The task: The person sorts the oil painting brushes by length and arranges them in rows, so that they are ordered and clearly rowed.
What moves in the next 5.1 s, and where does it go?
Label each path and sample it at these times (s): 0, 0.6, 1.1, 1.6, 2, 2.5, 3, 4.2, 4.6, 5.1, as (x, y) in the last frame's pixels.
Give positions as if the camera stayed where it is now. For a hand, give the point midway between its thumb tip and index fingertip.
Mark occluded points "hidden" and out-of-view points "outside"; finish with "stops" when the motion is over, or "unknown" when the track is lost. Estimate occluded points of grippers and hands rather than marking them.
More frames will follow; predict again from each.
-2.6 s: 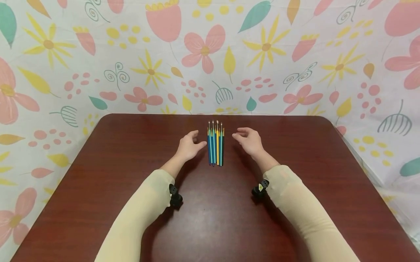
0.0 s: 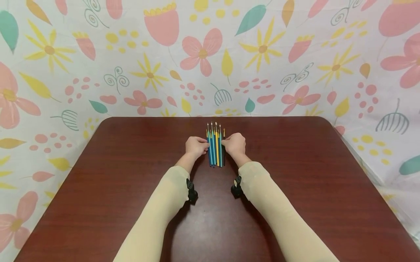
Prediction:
black paintbrush with gold ferrule: (224, 148) (224, 147) (226, 144) (230, 141) (236, 138) (245, 133) (251, 130) stops
right hand: (230, 143) (230, 143) (231, 140) (236, 136) (242, 131) (251, 126) (258, 124) (261, 126) stops

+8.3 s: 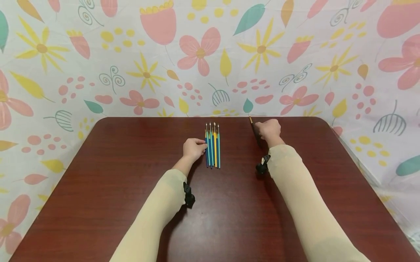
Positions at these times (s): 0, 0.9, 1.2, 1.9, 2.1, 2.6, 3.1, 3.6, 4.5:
long mint-green paintbrush: (219, 146) (219, 146) (219, 146) (219, 146) (219, 146) (219, 146) (219, 146) (225, 147) (228, 144)
right hand: (265, 126) (253, 128) (247, 130) (235, 135) (232, 137) (228, 139) (228, 141) (231, 142) (237, 147)

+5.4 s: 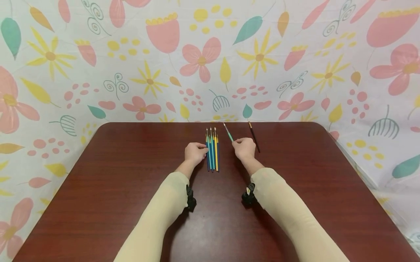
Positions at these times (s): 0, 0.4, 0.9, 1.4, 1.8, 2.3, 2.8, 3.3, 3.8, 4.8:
long mint-green paintbrush: (235, 144) (236, 146) (241, 148) (245, 150) (250, 152) (258, 155) (265, 159) (268, 167) (270, 173) (272, 180)
right hand: (240, 142) (242, 143) (246, 143) (250, 146) (256, 147) (264, 150) (270, 155) (272, 163) (274, 168) (274, 175)

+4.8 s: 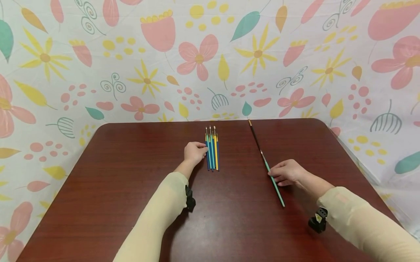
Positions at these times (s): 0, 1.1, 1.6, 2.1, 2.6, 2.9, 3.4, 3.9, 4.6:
long mint-green paintbrush: (272, 178) (270, 178) (271, 177) (271, 177) (269, 177) (270, 178) (268, 167) stops
right hand: (275, 173) (273, 175) (274, 173) (274, 171) (273, 172) (273, 171) (275, 165) (268, 154) (246, 144)

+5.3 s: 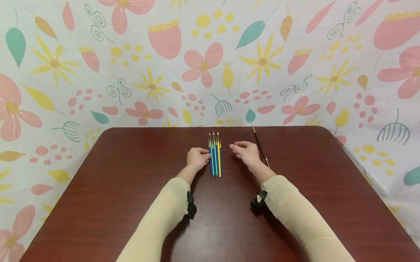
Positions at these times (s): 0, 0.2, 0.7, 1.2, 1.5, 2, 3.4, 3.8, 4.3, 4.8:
dark blue paintbrush with gold ferrule: (221, 159) (221, 159) (221, 159) (221, 159) (222, 159) (226, 158) (232, 145) (239, 145) (246, 142) (254, 141)
right hand: (240, 144) (238, 143) (232, 141) (230, 144) (230, 145) (231, 148) (237, 140) (243, 135) (251, 130) (261, 131)

